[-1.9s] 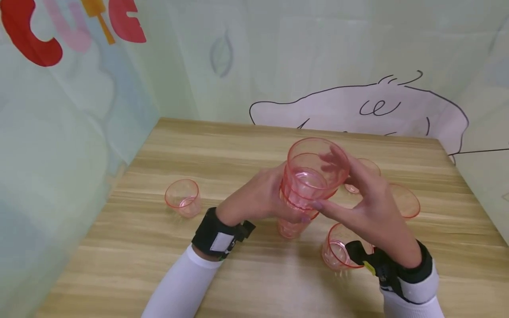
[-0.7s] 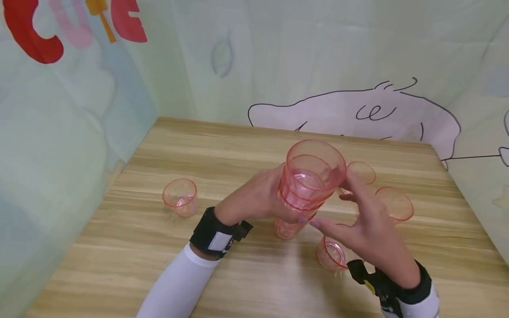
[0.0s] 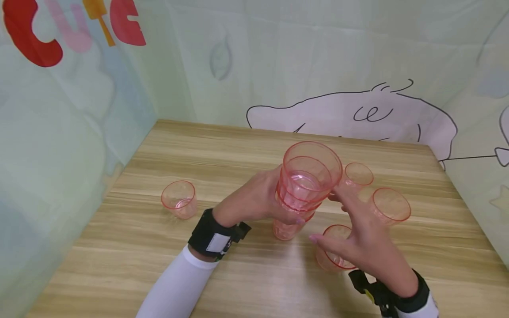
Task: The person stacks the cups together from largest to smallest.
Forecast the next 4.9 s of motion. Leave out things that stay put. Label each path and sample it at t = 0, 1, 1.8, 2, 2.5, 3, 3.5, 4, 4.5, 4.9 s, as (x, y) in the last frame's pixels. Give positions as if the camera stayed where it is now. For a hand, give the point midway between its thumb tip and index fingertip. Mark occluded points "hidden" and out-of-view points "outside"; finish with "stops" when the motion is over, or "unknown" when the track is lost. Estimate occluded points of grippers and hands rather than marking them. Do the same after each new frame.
tall clear pink plastic cup: (336, 249) (336, 249) (336, 249) (336, 249) (332, 249) (331, 248) (331, 250) (340, 236) (343, 231) (351, 214)
right hand: (305, 211) (308, 223) (312, 237) (312, 239) (314, 238) (314, 239) (315, 243) (322, 227) (327, 218) (335, 201)

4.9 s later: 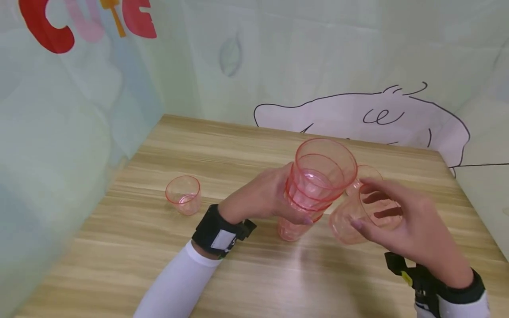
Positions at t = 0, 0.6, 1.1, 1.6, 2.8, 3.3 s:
tall clear pink plastic cup: (366, 215) (376, 200) (391, 184) (409, 171) (424, 168) hidden
right hand: (345, 202) (363, 187) (388, 172) (415, 159) (433, 162) unknown

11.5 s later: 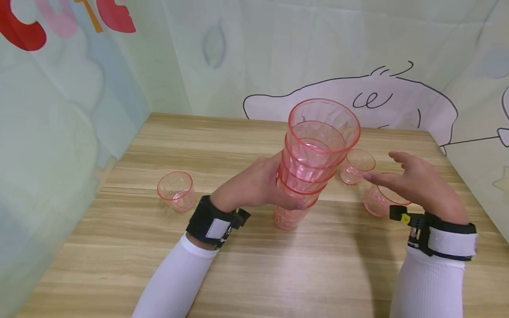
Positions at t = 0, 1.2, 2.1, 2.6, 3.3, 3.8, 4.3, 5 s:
clear pink plastic cup: (384, 197) (385, 196) (386, 192) (389, 181) (392, 168) (392, 164) (392, 160) (393, 150)
right hand: (366, 164) (365, 179) (371, 178) (373, 167) (383, 150) (385, 147) (384, 141) (389, 133)

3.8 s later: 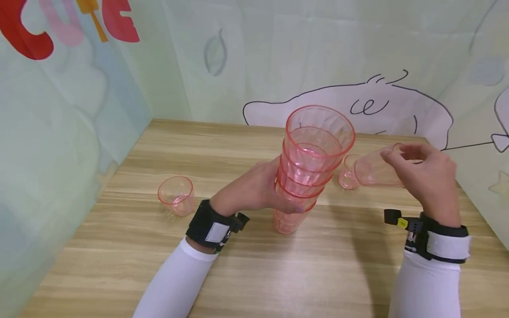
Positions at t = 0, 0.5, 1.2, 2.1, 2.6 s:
clear pink plastic cup: (385, 167) (383, 163) (383, 152) (385, 145) (391, 142)
right hand: (381, 152) (380, 146) (385, 138) (393, 131) (402, 128)

